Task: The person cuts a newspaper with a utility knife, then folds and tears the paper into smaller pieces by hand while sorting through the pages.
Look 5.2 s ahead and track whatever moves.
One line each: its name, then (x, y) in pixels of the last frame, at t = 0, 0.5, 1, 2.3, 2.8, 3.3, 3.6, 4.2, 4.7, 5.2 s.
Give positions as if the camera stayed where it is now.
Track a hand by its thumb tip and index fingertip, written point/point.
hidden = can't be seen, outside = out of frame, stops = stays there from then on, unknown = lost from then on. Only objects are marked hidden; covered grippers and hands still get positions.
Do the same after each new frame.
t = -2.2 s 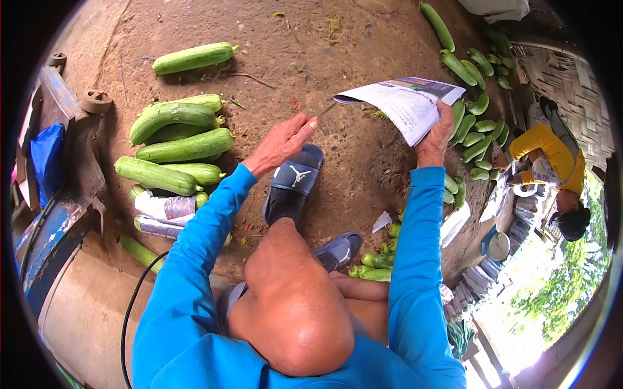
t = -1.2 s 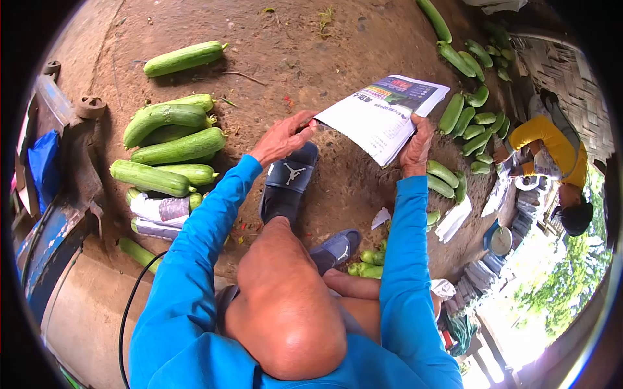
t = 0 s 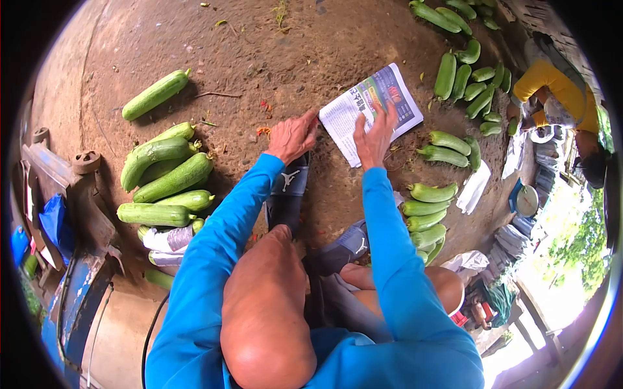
red utility knife: hidden hidden hidden hidden (307, 118) (301, 118) (301, 115) (296, 114) (305, 110) (312, 103)
left hand: (314, 124)/(317, 109) (313, 126)/(315, 110) (313, 125)/(317, 110) (313, 127)/(313, 109) (310, 120)/(296, 117) (305, 119)/(293, 116) (302, 117)/(293, 113) (299, 116)/(289, 113) (308, 112)/(301, 108) (314, 105)/(307, 100)
right hand: (361, 114)/(377, 102) (329, 99)/(347, 78) (347, 88)/(364, 70) (334, 117)/(344, 96) (342, 113)/(364, 98) (336, 107)/(365, 98) unknown

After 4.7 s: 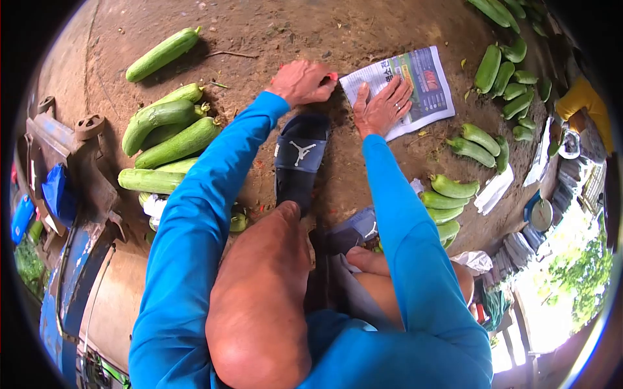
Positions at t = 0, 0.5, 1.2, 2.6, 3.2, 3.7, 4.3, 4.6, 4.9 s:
red utility knife: (330, 78) (338, 72) (357, 63) (305, 85) (307, 93) (315, 90) (327, 92) stops
left hand: (333, 81)/(326, 76) (341, 74)/(334, 68) (354, 65)/(341, 61) (306, 89)/(293, 85) (308, 97)/(292, 95) (318, 95)/(302, 92) (327, 95)/(313, 94) (327, 95)/(315, 93) (327, 98)/(312, 98)
right hand: (363, 81)/(400, 75) (363, 82)/(401, 76) (363, 82)/(400, 76) (337, 102)/(375, 68) (351, 95)/(372, 69) (351, 96)/(372, 71) (352, 97)/(369, 75) (369, 95)/(373, 90) (405, 92)/(400, 81)

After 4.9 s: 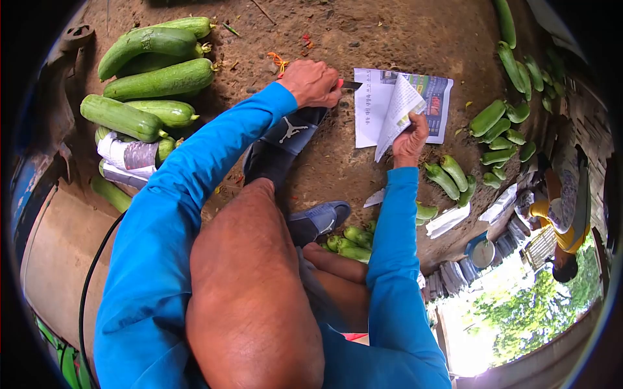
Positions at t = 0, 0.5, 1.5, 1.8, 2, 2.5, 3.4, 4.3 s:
red utility knife: (341, 84) (363, 81) (397, 79) (409, 76) (424, 79) (457, 83) (337, 65) (368, 95)
left hand: (339, 85)/(324, 80) (364, 82)/(348, 78) (380, 78)/(370, 71) (383, 70)/(380, 64) (396, 72)/(393, 64) (435, 74)/(425, 61) (295, 60)/(284, 51) (319, 59)/(311, 39)
right hand: (414, 110)/(412, 98) (413, 108)/(409, 97) (390, 91)/(416, 94) (386, 91)/(419, 96) (386, 90)/(420, 95) (384, 90)/(421, 95) (406, 105)/(429, 105) (435, 129)/(445, 130)

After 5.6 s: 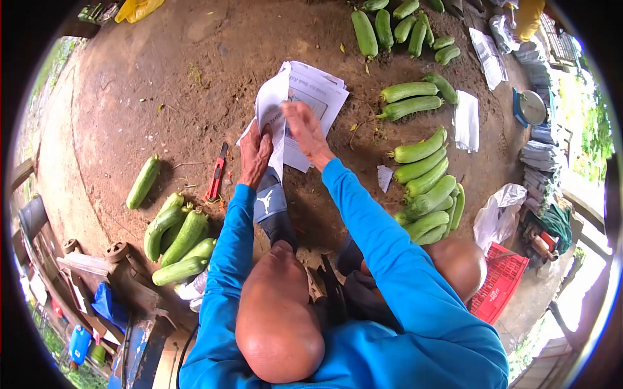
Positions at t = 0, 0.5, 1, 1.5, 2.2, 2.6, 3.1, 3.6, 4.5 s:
folded newspaper stack: (300, 114) (286, 110) (280, 110) (282, 112) (281, 113) (284, 118) (275, 113) (263, 108) (284, 110)
left hand: (267, 129)/(268, 119) (235, 103)/(237, 102) (224, 84)/(220, 84) (237, 92)/(234, 89) (237, 94)/(234, 93) (244, 97)/(244, 94) (241, 95)/(238, 95) (214, 82)/(213, 82) (295, 116)/(283, 109)
right hand: (281, 108)/(282, 108) (301, 107)/(292, 114) (294, 110)/(291, 115) (310, 87)/(315, 77) (294, 75)/(298, 70) (267, 59)/(264, 64) (259, 53)/(257, 63) (282, 107)/(276, 112) (323, 96)/(307, 90)

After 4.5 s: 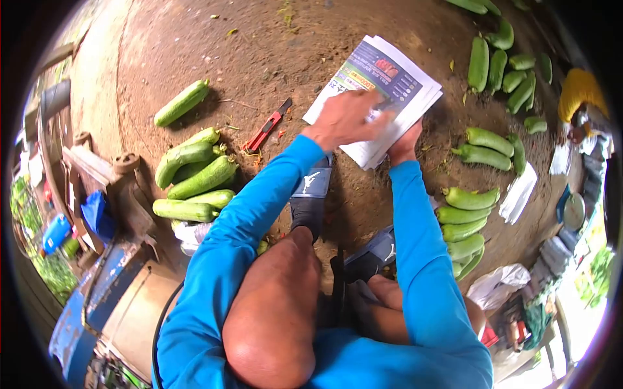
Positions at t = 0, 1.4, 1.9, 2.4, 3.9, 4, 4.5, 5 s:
red utility knife: (267, 127) (267, 127) (267, 127) (264, 128) (307, 136) (307, 139) (305, 135) (319, 107)
newspaper sheet with colorful ad: hidden (374, 95) (277, 58) (267, 66) stops
left hand: (390, 116)/(377, 99) (343, 84)/(334, 77) (241, 58)/(243, 56) (263, 129)/(252, 119) (298, 142)/(307, 151) (300, 145)/(298, 147) (297, 144)/(289, 138) (311, 112)/(300, 108)
right hand: (419, 106)/(403, 89) (408, 109)/(382, 101) (391, 108)/(375, 103) (390, 104)/(381, 94) (394, 85)/(377, 80) (394, 83)/(378, 79) (395, 87)/(381, 81) (394, 102)/(389, 94)

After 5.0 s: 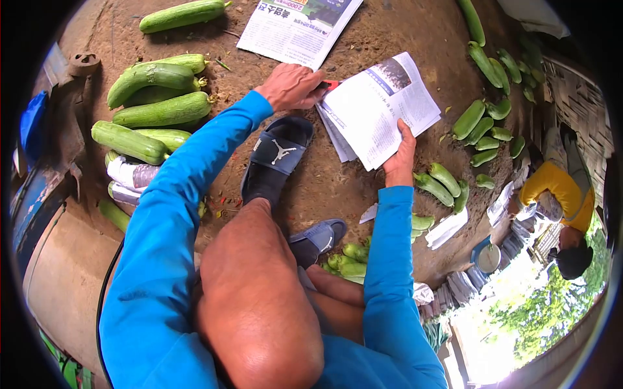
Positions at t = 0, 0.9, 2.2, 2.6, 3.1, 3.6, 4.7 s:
red utility knife: (326, 87) (325, 93) (334, 82) (342, 78) (349, 73) (358, 71) (374, 62)
left hand: (321, 88)/(311, 79) (321, 98)/(311, 90) (330, 91)/(324, 81) (331, 84)/(333, 73) (334, 76)/(336, 67) (346, 73)/(350, 64) (366, 64)/(369, 53)
right hand: (399, 118)/(393, 107) (380, 127)/(382, 122) (351, 96)/(378, 86) stops

